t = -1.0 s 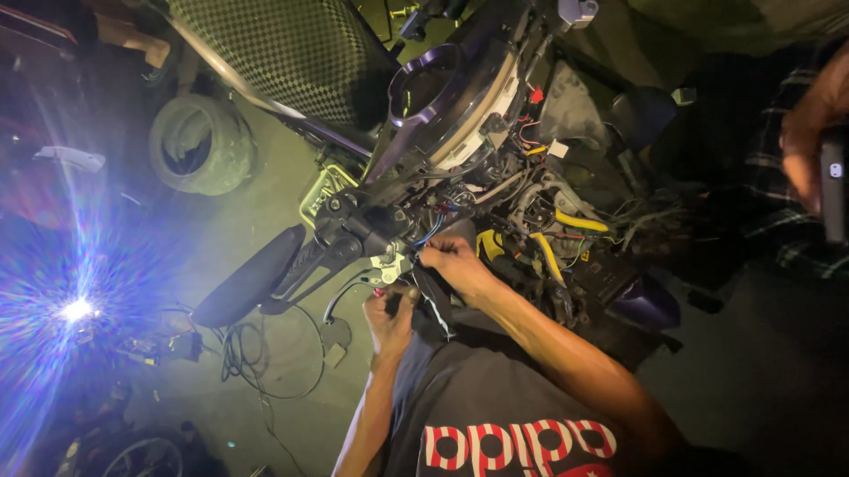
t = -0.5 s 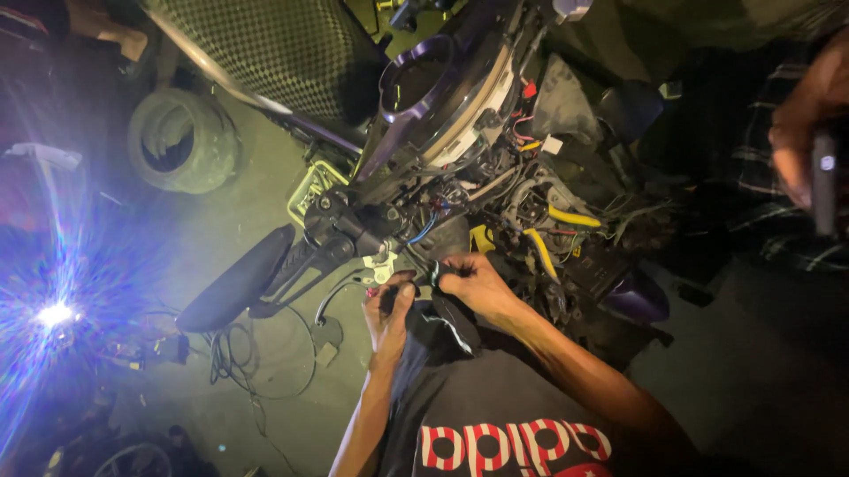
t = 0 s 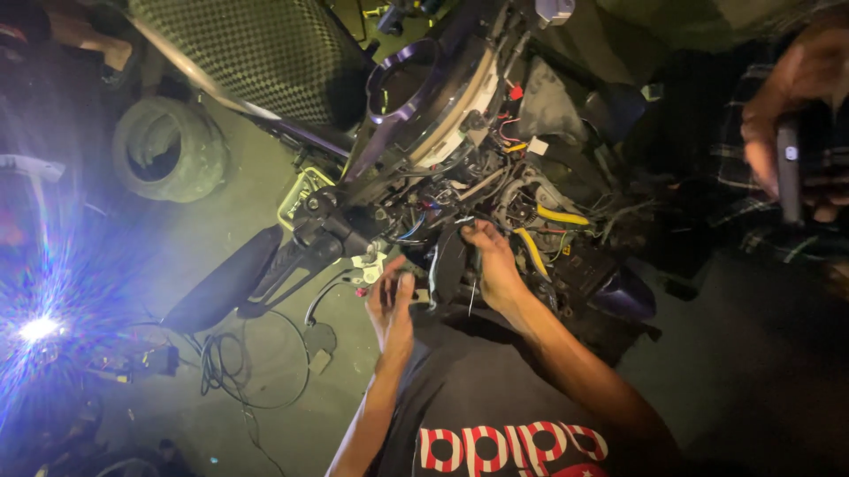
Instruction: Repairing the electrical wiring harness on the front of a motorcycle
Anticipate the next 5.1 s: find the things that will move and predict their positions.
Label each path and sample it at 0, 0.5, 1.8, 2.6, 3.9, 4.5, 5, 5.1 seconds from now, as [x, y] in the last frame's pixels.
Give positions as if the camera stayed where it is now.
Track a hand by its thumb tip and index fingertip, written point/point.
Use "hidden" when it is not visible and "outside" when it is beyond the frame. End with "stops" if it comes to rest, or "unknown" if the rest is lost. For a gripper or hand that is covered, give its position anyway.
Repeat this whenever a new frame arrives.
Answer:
black plastic cover with pale blue edge: [448, 265] [450, 269] [417, 264] [409, 272] [406, 264] [436, 262] [414, 262] [423, 267]
small green-handled screwdriver: [476, 276] [473, 277] [443, 227] hidden hidden hidden hidden hidden
left hand: [410, 274]/[403, 264] [407, 257]/[410, 248] [404, 247]/[399, 243] [399, 241]/[397, 252] [389, 260]/[385, 247] [398, 239]/[395, 238] [413, 255]/[406, 255] [414, 243]/[408, 249]
right hand: [466, 232]/[467, 231] [463, 234]/[466, 237] [408, 233]/[417, 223] [394, 234]/[401, 225] [411, 217]/[408, 232] [434, 225]/[432, 219] [412, 218]/[419, 224] [415, 229]/[422, 232]

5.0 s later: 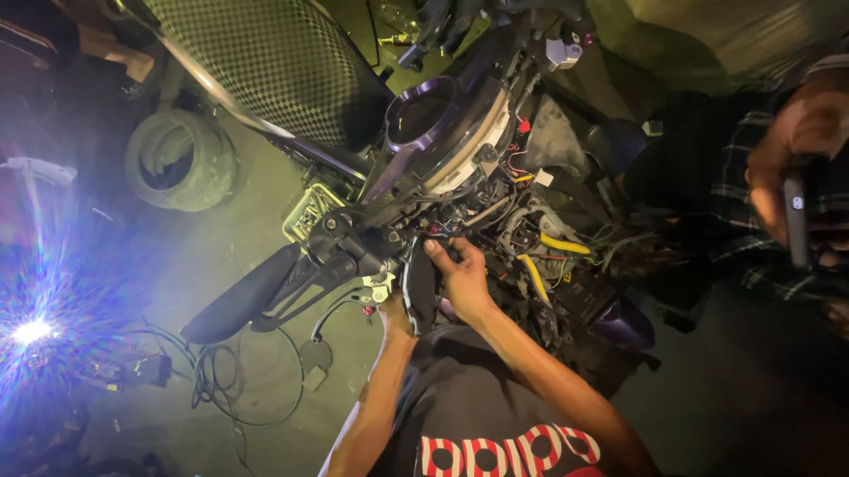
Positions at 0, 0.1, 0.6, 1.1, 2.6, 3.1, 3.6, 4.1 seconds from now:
black plastic cover with pale blue edge: [421, 284] [430, 288] [427, 289] [445, 300] [437, 298] [451, 299] stops
left hand: [419, 276]/[412, 276] [422, 265]/[415, 270] [412, 270]/[411, 266] [405, 262]/[401, 254] [416, 265]/[402, 264] [426, 251]/[407, 264] [420, 251]/[402, 261] [437, 241]/[407, 257]
right hand: [422, 241]/[428, 247] [424, 252]/[431, 255] [425, 253]/[431, 255] [450, 262]/[448, 253] [451, 266]/[438, 247] [430, 258]/[429, 255] [436, 252]/[435, 248] [442, 252]/[440, 246]

